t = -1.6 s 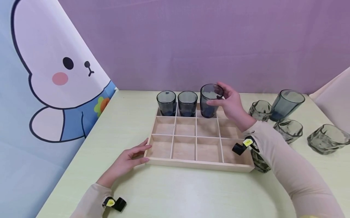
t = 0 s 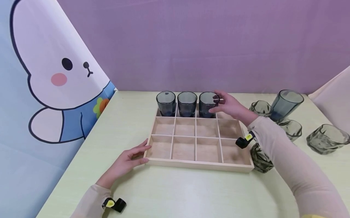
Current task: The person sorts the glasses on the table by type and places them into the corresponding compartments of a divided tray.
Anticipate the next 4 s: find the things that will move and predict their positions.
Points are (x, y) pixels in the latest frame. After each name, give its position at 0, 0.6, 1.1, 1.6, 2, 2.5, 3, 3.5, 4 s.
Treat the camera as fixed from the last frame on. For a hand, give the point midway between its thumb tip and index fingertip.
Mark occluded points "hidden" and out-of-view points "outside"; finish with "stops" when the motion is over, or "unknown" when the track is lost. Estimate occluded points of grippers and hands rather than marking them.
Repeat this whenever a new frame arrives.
right hand: (211, 100) (227, 98) (244, 93) (262, 91) (279, 89) (298, 88) (296, 92) (289, 93) (289, 94)

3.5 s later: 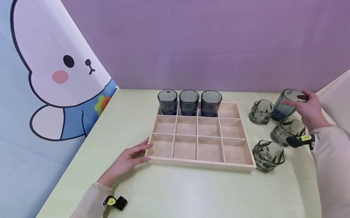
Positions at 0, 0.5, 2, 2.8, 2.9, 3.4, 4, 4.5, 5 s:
tall blue-gray glass: (288, 104) (288, 104) (302, 95) (282, 94) (280, 95) (263, 98) (242, 100) (236, 101) (235, 103)
right hand: (293, 93) (293, 93) (309, 85) (287, 84) (283, 85) (265, 87) (246, 91) (239, 91) (237, 94)

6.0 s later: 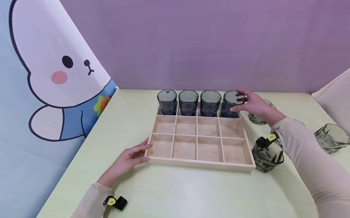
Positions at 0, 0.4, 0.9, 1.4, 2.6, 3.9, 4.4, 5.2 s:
short faceted gray-green glass: (267, 156) (267, 156) (267, 156) (267, 156) (267, 156) (269, 156) (272, 147) (252, 132)
right hand: (232, 98) (237, 98) (247, 107) (254, 126) (271, 153) (272, 153) (278, 145) (257, 127)

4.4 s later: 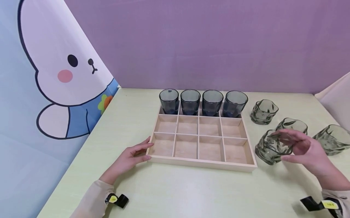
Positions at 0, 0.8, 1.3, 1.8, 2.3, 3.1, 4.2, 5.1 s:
short faceted gray-green glass: (273, 147) (253, 131) (233, 129) (217, 128) (203, 127) (183, 124) (168, 119) (166, 121)
right hand: (280, 145) (258, 127) (237, 124) (219, 123) (204, 123) (183, 119) (167, 114) (164, 120)

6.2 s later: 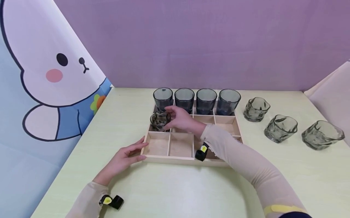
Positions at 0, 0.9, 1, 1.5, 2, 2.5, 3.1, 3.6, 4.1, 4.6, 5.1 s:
right hand: (163, 118) (180, 118) (183, 118) (195, 121) (215, 121) (238, 119) (270, 118) (295, 119) (314, 119) (335, 126) (328, 129)

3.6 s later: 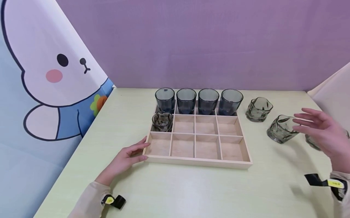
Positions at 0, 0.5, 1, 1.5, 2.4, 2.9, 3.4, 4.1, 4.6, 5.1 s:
short faceted gray-green glass: (317, 139) (317, 139) (317, 139) (317, 139) (324, 136) (324, 133) (324, 125) (292, 111) (272, 116) (257, 117)
right hand: (298, 119) (318, 120) (339, 126) (332, 129) (334, 132) (330, 128) (328, 123) (317, 110) (289, 112) (261, 113)

